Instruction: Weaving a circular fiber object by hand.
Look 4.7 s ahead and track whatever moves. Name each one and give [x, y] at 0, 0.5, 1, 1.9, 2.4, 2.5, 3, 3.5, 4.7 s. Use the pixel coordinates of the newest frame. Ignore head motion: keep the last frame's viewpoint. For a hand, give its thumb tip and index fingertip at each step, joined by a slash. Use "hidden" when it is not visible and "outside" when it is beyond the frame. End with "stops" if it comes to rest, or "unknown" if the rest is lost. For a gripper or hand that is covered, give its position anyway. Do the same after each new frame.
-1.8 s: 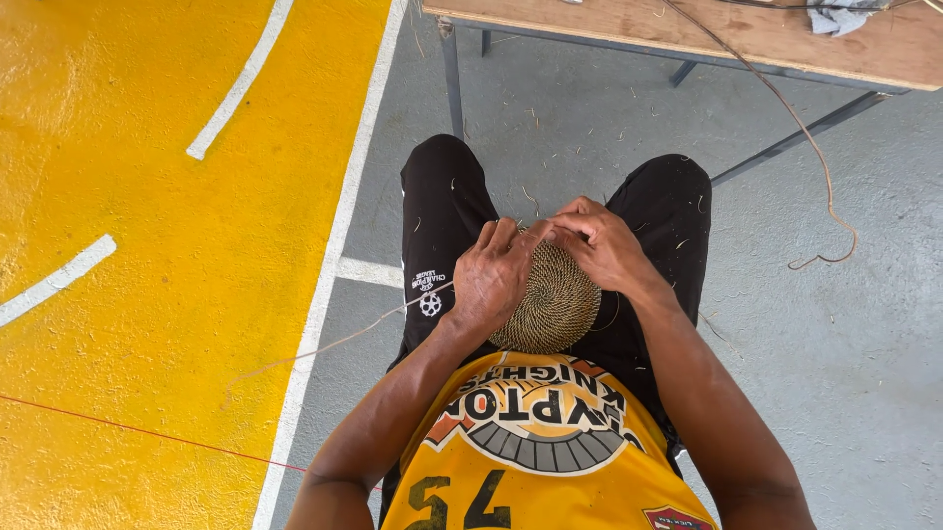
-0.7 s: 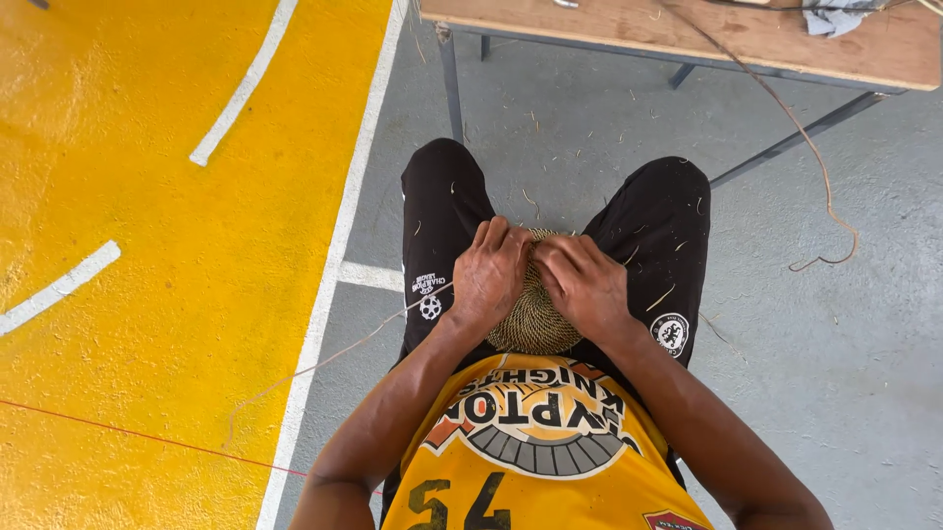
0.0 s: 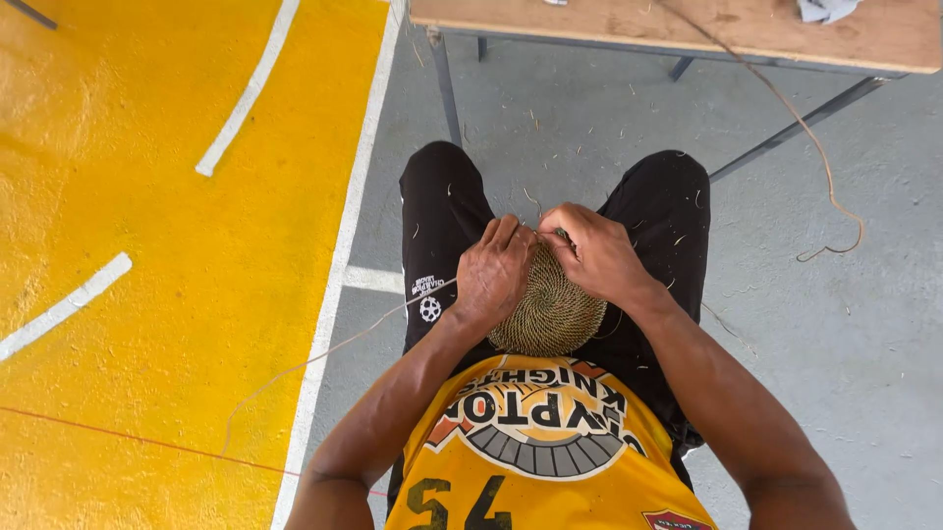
round woven fiber basket: [547, 297] [546, 297] [542, 296] [538, 297] [546, 288] [549, 290] [547, 291] [539, 288] [529, 288]
blue-handled awl: hidden hidden hidden hidden hidden hidden hidden [648, 231] [554, 319]
left hand: [532, 247]/[526, 241] [536, 241]/[529, 236] [535, 234]/[526, 236] [510, 248]/[523, 231] [526, 247]/[519, 234] [527, 246]/[523, 234] [537, 240]/[532, 237] [521, 240]/[524, 231] [519, 242]/[515, 230]
right hand: [549, 235]/[551, 229] [554, 243]/[551, 230] [547, 245]/[555, 234] [541, 250]/[551, 241] [549, 237]/[555, 231] [552, 233]/[552, 228] [547, 232]/[552, 235] [622, 226]/[630, 219] [537, 268]/[539, 255]

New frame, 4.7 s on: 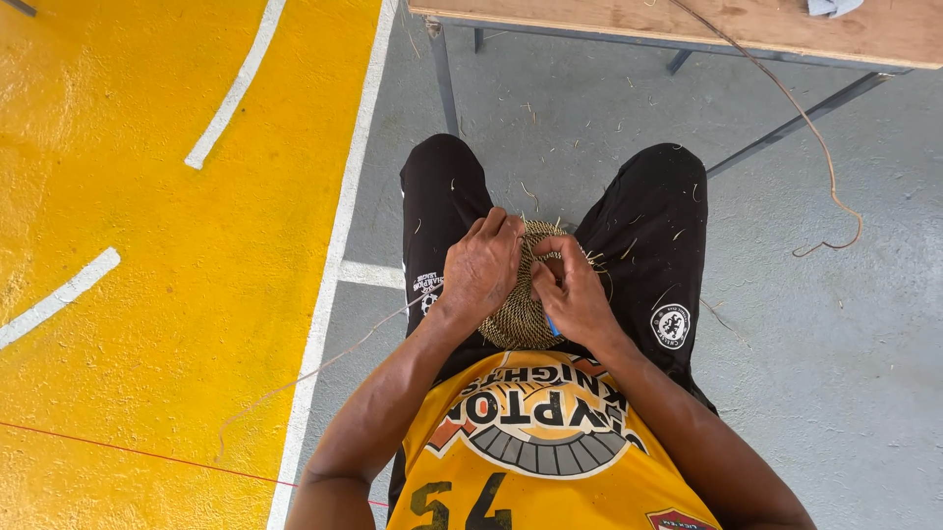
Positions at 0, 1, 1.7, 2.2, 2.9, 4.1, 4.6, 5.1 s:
round woven fiber basket: [528, 287] [531, 293] [538, 288] [534, 280] [531, 282] [529, 283] [545, 278] [545, 278]
blue-handled awl: [553, 318] [556, 301] outside outside outside outside outside outside
pale fiber strand: hidden hidden hidden hidden hidden hidden outside [576, 3]
left hand: [517, 241]/[513, 228] [517, 240]/[515, 235] [528, 237]/[528, 229] [528, 238]/[525, 235] [525, 241]/[523, 236] [536, 252]/[533, 227] outside [477, 25]/[470, 25]
right hand: [535, 266]/[538, 253] [539, 255]/[538, 253] outside outside outside outside outside outside

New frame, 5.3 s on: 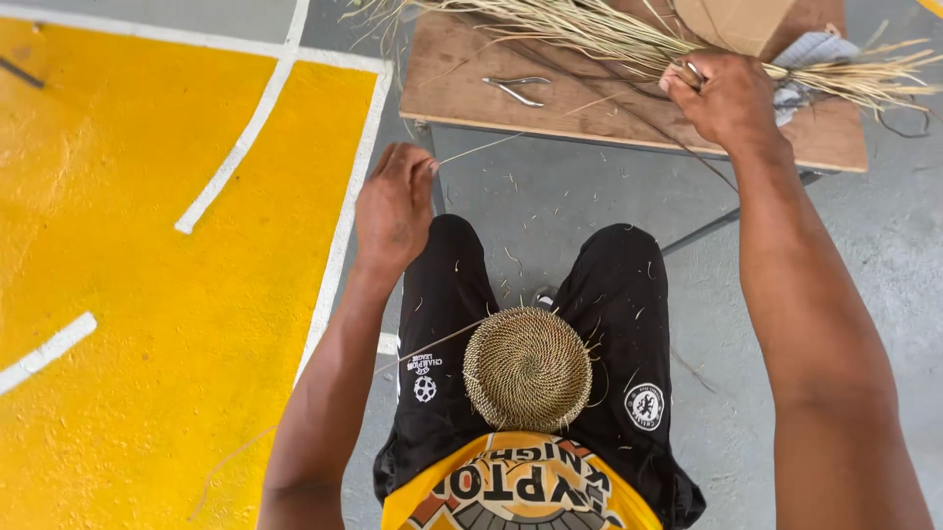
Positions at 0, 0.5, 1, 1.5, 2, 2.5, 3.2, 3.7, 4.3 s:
blue-handled awl: [694, 74] [701, 102] [732, 246] [636, 333] hidden hidden hidden [580, 360] [631, 321]
wooden-handled knife: [684, 75] [690, 104] [690, 210] [630, 284] [620, 342] [621, 339] [591, 361] [587, 340] [605, 342]
pale fiber strand: [538, 128] [518, 143] [495, 188] [580, 290] [551, 291] [528, 318] [519, 317] [523, 299] [568, 305]
left hand: [432, 163]/[428, 162] [379, 178]/[378, 190] [323, 153]/[330, 165] [565, 292]/[574, 265] [544, 300]/[540, 293] [543, 295]/[550, 296] [533, 278]/[544, 283] [490, 281]/[466, 263] [563, 311]/[559, 308]
right hand: [657, 79]/[669, 80] [663, 123]/[687, 124] [666, 231]/[664, 228] [604, 298]/[599, 298] [605, 321]/[593, 320] [616, 309]/[600, 326] [542, 331]/[533, 299] [576, 296]/[552, 281] [586, 309]/[585, 286]

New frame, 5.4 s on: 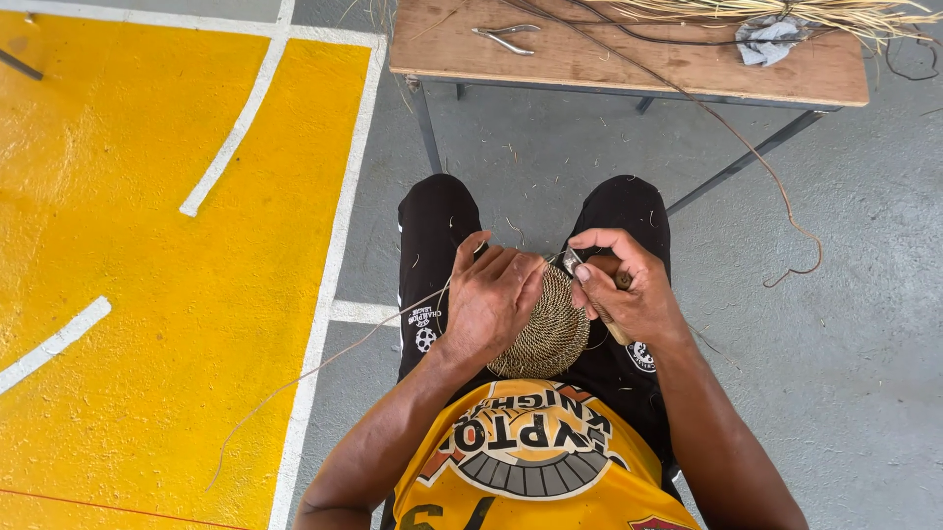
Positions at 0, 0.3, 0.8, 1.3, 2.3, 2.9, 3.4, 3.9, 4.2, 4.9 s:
blue-handled awl: [623, 280] [615, 279] [623, 282] [623, 289] hidden [599, 278] [623, 34] [617, 178] [613, 265] [588, 257]
wooden-handled knife: [597, 300] [590, 301] [595, 300] [576, 286] [594, 303] [624, 276] [616, 149] [610, 41] stops
pale fiber strand: [550, 264] [549, 264] [551, 247] [560, 331] [557, 266] [532, 237] [486, 245] [422, 175] [598, 187] [644, 202]
left hand: [540, 271]/[537, 262] [546, 274]/[541, 268] [538, 261]/[541, 265] [547, 278]/[554, 296] [552, 277]/[547, 294] [509, 259]/[512, 276] [485, 242]/[481, 242] [513, 209]/[506, 202] [500, 218]/[484, 197] [513, 279]/[509, 265]
right hand: [578, 267]/[574, 249] [571, 268]/[569, 256] [581, 275]/[571, 234] [578, 282]/[573, 264] [579, 270]/[568, 257] [593, 214]/[588, 215] [599, 52]/[615, 35] [531, 215]/[533, 209] [592, 211]/[588, 214] [554, 247]/[557, 246]

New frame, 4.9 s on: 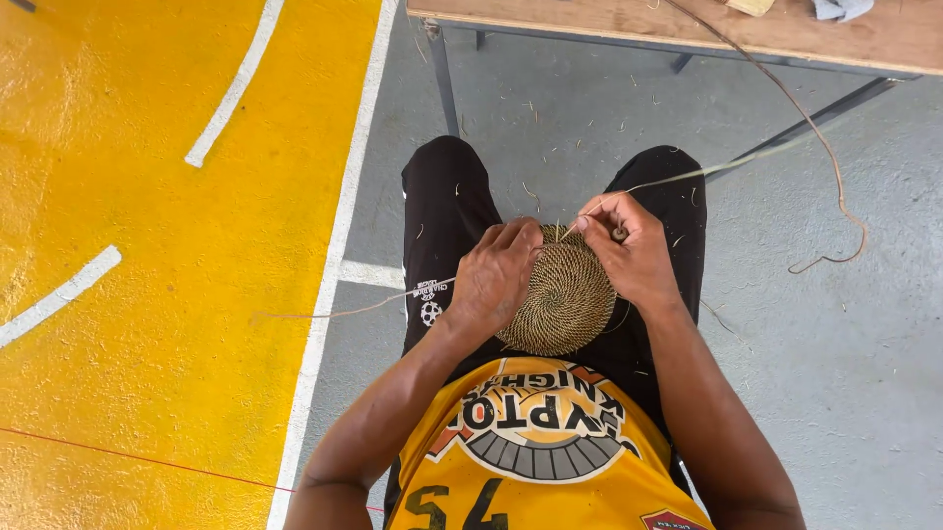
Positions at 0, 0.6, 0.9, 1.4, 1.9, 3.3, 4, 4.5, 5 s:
round woven fiber basket: [554, 291] [555, 291] [556, 291] [553, 290] [546, 290] [551, 282] [542, 288] [553, 280] [548, 266]
pale fiber strand: [685, 175] [688, 154] [682, 152] [662, 141] [581, 183] [521, 300] [522, 310] [511, 292] [513, 271]
left hand: [537, 252]/[533, 237] [540, 257]/[540, 241] [540, 257]/[542, 241] [540, 251]/[541, 238] [533, 242]/[535, 232] [537, 228]/[530, 229] [529, 226]/[521, 227] [537, 227]/[530, 228] [529, 221]/[522, 226]
right hand: [582, 220]/[586, 219] [574, 233]/[572, 232] [572, 236]/[573, 236] [565, 234]/[565, 233] [565, 248]/[569, 238] [514, 348]/[508, 336] [553, 268]/[535, 257] [505, 312]/[497, 306] [472, 383]/[469, 376]

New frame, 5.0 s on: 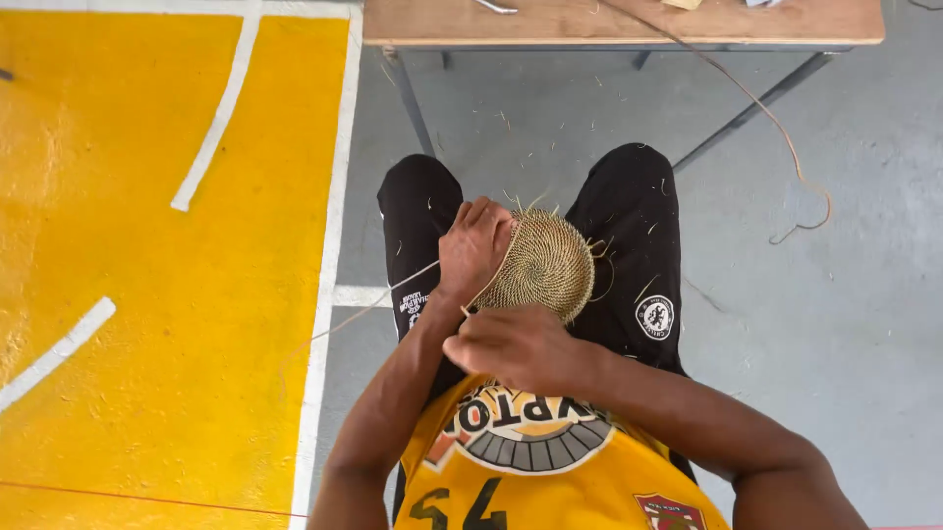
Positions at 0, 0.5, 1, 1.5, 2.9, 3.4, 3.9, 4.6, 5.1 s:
round woven fiber basket: [533, 271] [532, 282] [531, 282] [525, 288] [531, 291] [528, 287] [533, 291] [530, 281] [529, 291]
blue-handled awl: hidden [561, 375] [547, 412] [601, 385] hidden hidden hidden hidden hidden
pale fiber strand: [494, 275] [519, 317] [513, 323] [527, 334] [586, 263] [581, 219] [553, 150] [516, 253] [526, 230]
left hand: [511, 228]/[505, 233] [517, 229]/[512, 228] [514, 231]/[509, 230] [516, 233]/[510, 231] [526, 250]/[521, 238] [524, 242]/[521, 231] [520, 246]/[531, 229] [518, 231]/[516, 222] [518, 234]/[513, 231]
right hand: [460, 387]/[456, 380] [491, 447]/[486, 428] [473, 514]/[480, 504] [659, 386]/[666, 378] [543, 234]/[544, 231] [547, 223]/[549, 207] [539, 219]/[537, 213] [511, 319]/[502, 320] [505, 284]/[498, 284]

